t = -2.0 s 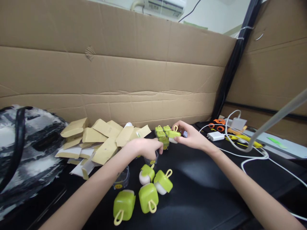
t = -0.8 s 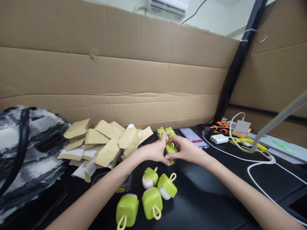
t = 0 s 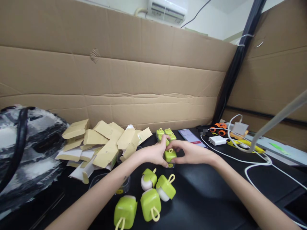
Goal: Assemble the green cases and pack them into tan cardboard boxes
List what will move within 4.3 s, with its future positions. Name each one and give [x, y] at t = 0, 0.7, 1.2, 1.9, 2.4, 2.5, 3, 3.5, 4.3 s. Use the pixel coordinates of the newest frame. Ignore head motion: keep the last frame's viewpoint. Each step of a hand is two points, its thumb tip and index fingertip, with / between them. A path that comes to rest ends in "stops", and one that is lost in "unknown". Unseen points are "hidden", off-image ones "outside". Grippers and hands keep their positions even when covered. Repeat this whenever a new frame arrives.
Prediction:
green case top with loop: [170, 155] [182, 150] [177, 143] stops
green case top with loop: [166, 188] [166, 188] [166, 188] [181, 212] [173, 195] [174, 196] [173, 146] [172, 146] [165, 158]
clear plastic case base: [170, 164] [182, 157] [177, 149] stops
clear plastic case base: hidden hidden hidden [155, 158] [162, 160] [162, 159] [163, 159] [164, 162] [166, 168]
left hand: [169, 168]/[170, 140] [154, 156]/[154, 149] [147, 154]/[147, 148] [159, 160]/[159, 153] [165, 161]/[165, 154] [164, 160]/[165, 155] [165, 168]/[169, 155] [166, 174]/[175, 153] [164, 176]/[165, 152]
right hand: [173, 162]/[166, 152] [178, 153]/[177, 150] [174, 147]/[171, 141] [183, 220]/[168, 187] [185, 228]/[162, 193] [185, 224]/[164, 195] [170, 153]/[167, 140] [169, 149]/[166, 143] [166, 168]/[163, 155]

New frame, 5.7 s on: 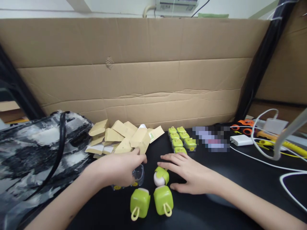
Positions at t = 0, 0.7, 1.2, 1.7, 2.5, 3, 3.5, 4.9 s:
green case top with loop: [161, 176] [177, 151] [174, 160] [172, 166] [172, 167] [188, 171] [196, 152] [196, 152]
green case top with loop: [164, 200] [164, 200] [164, 200] [164, 200] [164, 200] [164, 200] [164, 200] [177, 157]
clear plastic case base: [137, 175] [166, 166] [172, 172] [172, 176] [172, 176] [188, 180] [196, 160] hidden
clear plastic case base: [118, 185] [118, 185] [118, 185] [118, 185] [118, 185] hidden hidden [157, 165]
left hand: [131, 182]/[144, 166] [166, 174]/[165, 166] [172, 178]/[169, 157] [173, 180]/[171, 154] [170, 179]/[171, 154] [169, 167]/[170, 146] [161, 149]/[165, 138] [165, 178]/[167, 157]
right hand: [173, 189]/[159, 167] [182, 161]/[174, 145] [179, 168]/[168, 154] [176, 174]/[167, 161] [176, 181]/[168, 164] [195, 181]/[185, 169] [203, 160]/[192, 151] [178, 163]/[176, 148]

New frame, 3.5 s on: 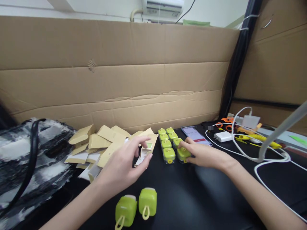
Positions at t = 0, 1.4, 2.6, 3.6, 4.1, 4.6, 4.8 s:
green case top with loop: [148, 202] [163, 159] [155, 176] [174, 165] stops
green case top with loop: [126, 211] [126, 211] [126, 211] [126, 211] [136, 201] [151, 171] [151, 179]
clear plastic case base: hidden [145, 169] [154, 186] [175, 174] stops
clear plastic case base: [124, 161] [124, 161] [124, 161] [124, 161] [125, 165] [145, 182] [147, 192]
left hand: [146, 153]/[150, 142] [152, 182]/[155, 160] [156, 198]/[155, 175] [122, 166]/[131, 150] [123, 173]/[129, 161] [149, 193]/[151, 168] [150, 199]/[150, 173]
right hand: [190, 159]/[180, 152] [164, 166]/[162, 151] [154, 190]/[149, 178] outside/[116, 221] [145, 215]/[132, 194] [156, 182]/[147, 163] [154, 188]/[145, 174]

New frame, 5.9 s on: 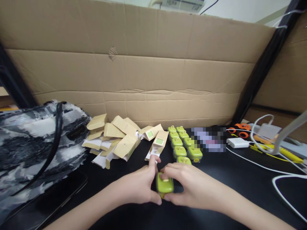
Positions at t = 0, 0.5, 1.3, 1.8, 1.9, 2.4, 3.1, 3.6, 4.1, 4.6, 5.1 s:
green case top with loop: [165, 183] [207, 174] [202, 163] stops
clear plastic case base: [165, 194] [205, 183] [202, 172] stops
tan cardboard box with green label: [159, 141] [159, 141] [159, 141] [159, 141] [159, 141] [159, 141] [156, 155] [152, 155] [151, 159] [151, 163] [150, 164]
left hand: [159, 203]/[163, 166] [191, 181]/[174, 145] [182, 136]/[177, 132] [184, 138]/[181, 134] [183, 137]/[179, 132] [147, 156]/[150, 155] [148, 178]/[160, 160] [149, 167]/[152, 160] [145, 176]/[152, 167] [139, 187]/[155, 162] [144, 180]/[155, 166]
right hand: [169, 200]/[165, 188] [218, 182]/[205, 174] [187, 129]/[185, 127] [184, 130]/[182, 127] [190, 125]/[188, 121] unknown

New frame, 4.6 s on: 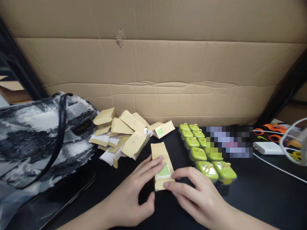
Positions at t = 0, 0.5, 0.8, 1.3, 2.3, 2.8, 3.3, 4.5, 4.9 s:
tan cardboard box with green label: [162, 166] [161, 167] [163, 162] [174, 152] [174, 152] [174, 152] [174, 152] [171, 167] [172, 164]
tan cardboard box with green label: [135, 144] [135, 144] [135, 144] [138, 145] [161, 179] [159, 177] [158, 172] [152, 171] [149, 170]
left hand: [148, 191]/[167, 165] [154, 184]/[167, 169] [152, 179]/[160, 155] [133, 153]/[135, 138] [154, 197]/[157, 176] [152, 211]/[155, 176] [154, 191]/[159, 176] [148, 182]/[149, 156] [145, 181]/[143, 154]
right hand: [179, 188]/[165, 185] [176, 184]/[166, 181] [177, 174]/[171, 180] [171, 194]/[159, 179] [173, 214]/[164, 207] [174, 201]/[165, 199] [174, 193]/[162, 194] [179, 185]/[171, 186] [168, 194]/[172, 198]

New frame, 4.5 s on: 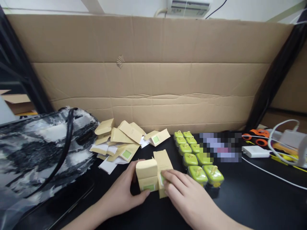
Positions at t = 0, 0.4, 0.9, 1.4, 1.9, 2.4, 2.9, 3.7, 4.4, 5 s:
tan cardboard box with green label: [164, 171] [166, 170] [171, 156] [176, 155] stops
tan cardboard box with green label: [147, 176] [145, 175] [156, 160] [160, 156] stops
tan cardboard box with green label: [159, 137] [159, 137] [159, 137] [162, 135] [150, 123] [165, 132] [135, 103] [151, 203] [157, 201] [149, 182]
left hand: [144, 188]/[145, 163] [142, 188]/[139, 162] [155, 168]/[151, 151] [156, 131]/[154, 127] [146, 123]/[145, 118] [164, 128]/[162, 126] [140, 110]/[133, 101] [143, 210]/[150, 179] outside/[148, 182] [146, 218]/[149, 182]
right hand: [171, 188]/[165, 191] [163, 199]/[167, 203] [162, 194]/[161, 179] [162, 200]/[157, 194] [164, 204]/[157, 198] [160, 201]/[157, 196] [159, 200]/[155, 196] outside/[164, 176] outside/[161, 193] outside

